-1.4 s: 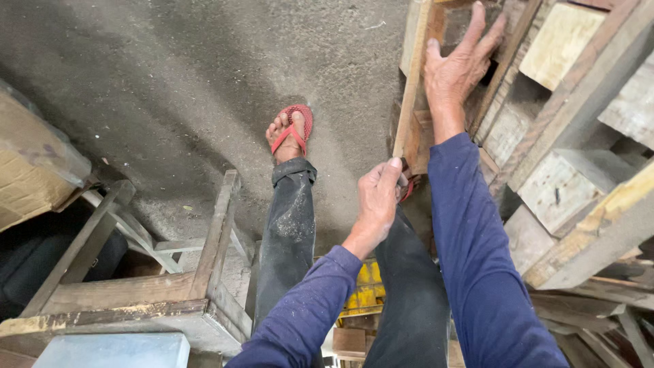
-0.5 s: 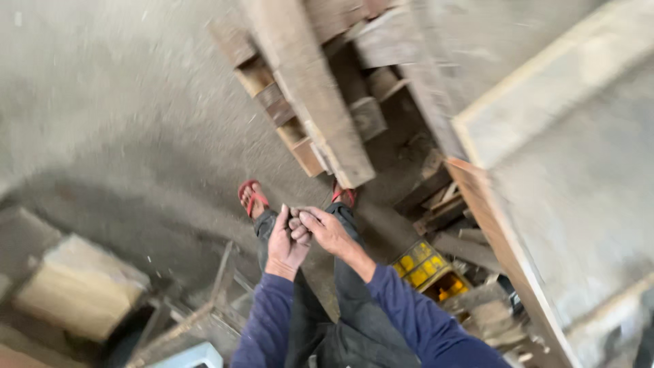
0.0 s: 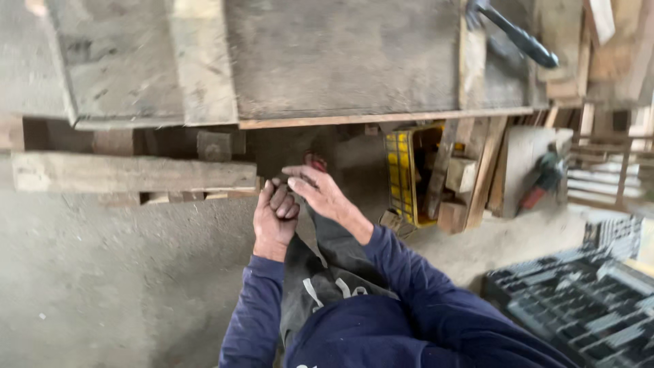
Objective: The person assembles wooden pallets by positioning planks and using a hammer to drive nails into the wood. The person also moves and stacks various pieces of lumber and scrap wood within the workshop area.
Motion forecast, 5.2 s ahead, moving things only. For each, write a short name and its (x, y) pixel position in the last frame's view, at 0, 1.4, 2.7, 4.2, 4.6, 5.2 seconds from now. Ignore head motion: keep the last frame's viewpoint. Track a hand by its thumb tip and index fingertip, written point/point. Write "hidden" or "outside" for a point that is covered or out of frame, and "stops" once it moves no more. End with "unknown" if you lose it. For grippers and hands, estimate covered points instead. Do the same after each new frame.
left hand: (266, 183)/(274, 186) (415, 9)/(404, 18) outside outside outside outside
right hand: (293, 183)/(286, 170) outside unknown

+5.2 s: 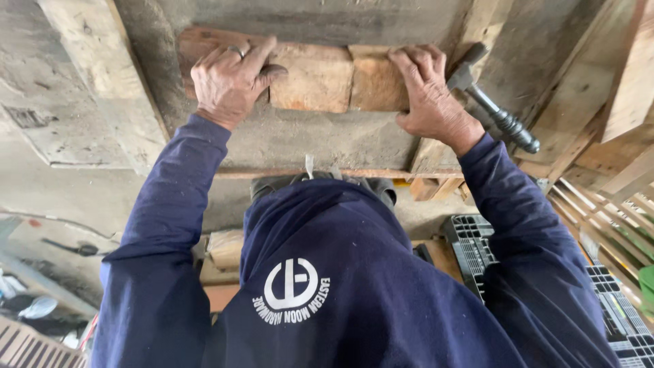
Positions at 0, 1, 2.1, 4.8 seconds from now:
dark reddish wood block: (223, 63) (259, 148) (269, 178) (294, 171)
pale wood block: (312, 78) (326, 155) (338, 167) (399, 189)
tan wood block: (388, 79) (385, 154) (479, 174) (479, 177)
left hand: (289, 75)/(271, 38) (239, 147)/(232, 139) (333, 180)/(330, 145) (269, 183)/(255, 163)
right hand: (400, 112)/(392, 51) (387, 176)/(390, 138) (488, 187)/(503, 164) (316, 166)/(329, 161)

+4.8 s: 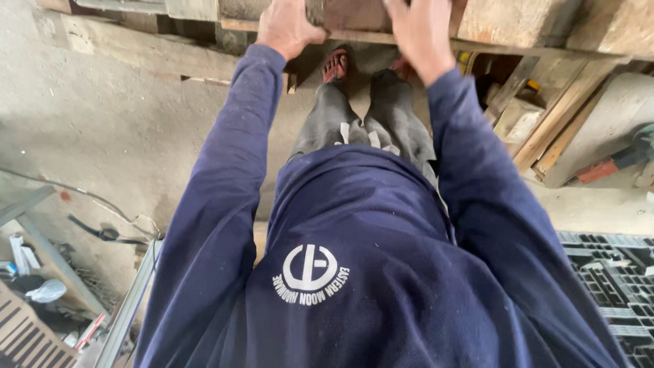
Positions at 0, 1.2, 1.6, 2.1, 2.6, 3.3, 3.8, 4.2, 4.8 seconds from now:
dark reddish wood block: (358, 14) outside outside outside outside hidden hidden hidden hidden
pale wood block: (511, 22) (501, 7) (512, 7) outside (496, 8) hidden hidden hidden hidden
tan wood block: (616, 26) (616, 26) (616, 26) (616, 26) (616, 26) hidden hidden outside (653, 41)
reddish wooden plank: hidden hidden hidden outside outside (502, 19) (469, 24) (465, 20) (456, 15)
left hand: (323, 37)/(309, 5) (430, 61)/outside (485, 41)/outside outside outside outside outside (613, 72)/outside (612, 62)/outside
right hand: outside (488, 52)/outside (515, 53)/outside outside outside (484, 24)/(475, 15) (543, 85)/(538, 83) (641, 67)/outside (633, 58)/outside

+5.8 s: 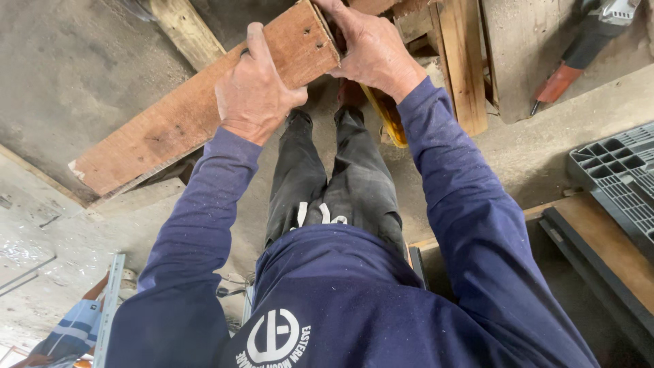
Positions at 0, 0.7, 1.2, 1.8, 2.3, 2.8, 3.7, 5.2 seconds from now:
reddish wooden plank: (209, 102) (213, 106) (213, 106) (213, 106) (213, 106) (215, 100) (201, 112) (178, 123)
claw hammer with black grip: hidden hidden hidden (341, 1) (405, 107) (344, 119) (360, 119) (425, 182)
handful of nails: hidden (240, 71) (192, 95) (211, 91) (261, 54) (266, 36) (287, 40) (226, 14)
left hand: (303, 86)/(254, 23) (277, 60)/(239, 41) (180, 84)/(178, 62) (191, 73)/(204, 73) (280, 33)/(272, 35) (286, 29)/(279, 25) (300, 39)/(294, 33) (233, 17)/(233, 3)
right hand: (327, 68)/outside (357, 52)/outside unknown

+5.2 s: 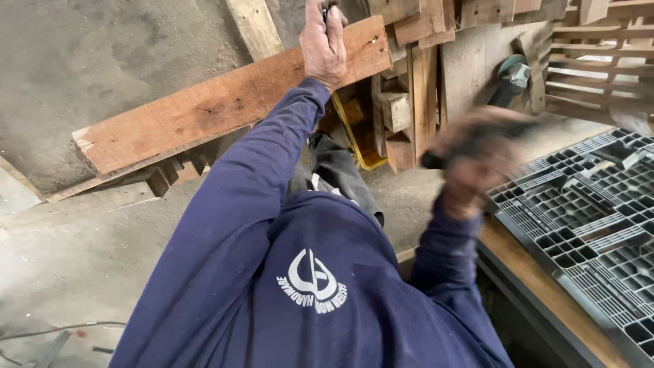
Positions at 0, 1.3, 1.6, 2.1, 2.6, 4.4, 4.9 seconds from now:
claw hammer with black grip: (501, 131) (500, 160) (401, 95) (382, 101) (360, 109) (447, 184) (435, 169)
handful of nails: (327, 9) (324, 14) (320, 11) (309, 69) (304, 80) (283, 49) (279, 43)
left hand: (334, 13)/(335, 3) (339, 6)/(333, 4) (338, 4)/(338, 4) (292, 48)/(307, 46) (301, 58)/(308, 52) (288, 41)/(291, 42) (284, 36)/(287, 37)
right hand: (519, 154)/(499, 157) (425, 150)/(423, 129) (387, 132)/(384, 139) (377, 135)/(375, 143) (350, 137)/(350, 146) (424, 214)/(427, 197) (427, 183)/(419, 170)

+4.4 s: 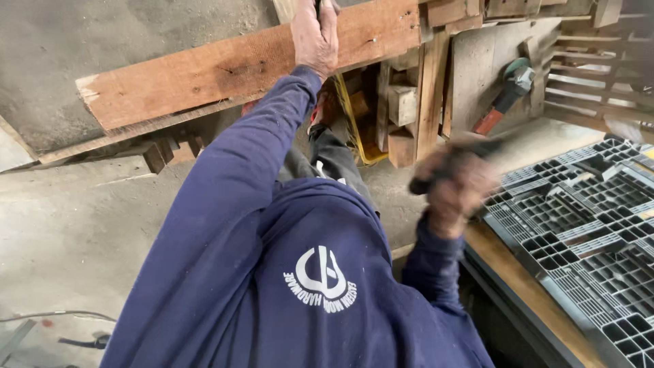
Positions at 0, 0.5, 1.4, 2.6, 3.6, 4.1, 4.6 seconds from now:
dark reddish wood block: hidden hidden hidden hidden (154, 110) (171, 119) hidden
reddish wooden plank: (250, 65) (246, 66) (250, 62) (309, 27) (309, 27) (302, 49) (292, 57)
claw hammer with black grip: (488, 148) (475, 134) (388, 98) outside hidden hidden hidden
left hand: outside outside outside (215, 136)/(197, 135) (141, 128)/(103, 94) (137, 132)/(117, 120) (91, 130)/(83, 123)
right hand: (462, 180)/(466, 162) (465, 149)/(456, 137) (385, 125)/(385, 132) outside (199, 111)/(180, 95) (181, 119)/(181, 102) (214, 110)/(201, 100)

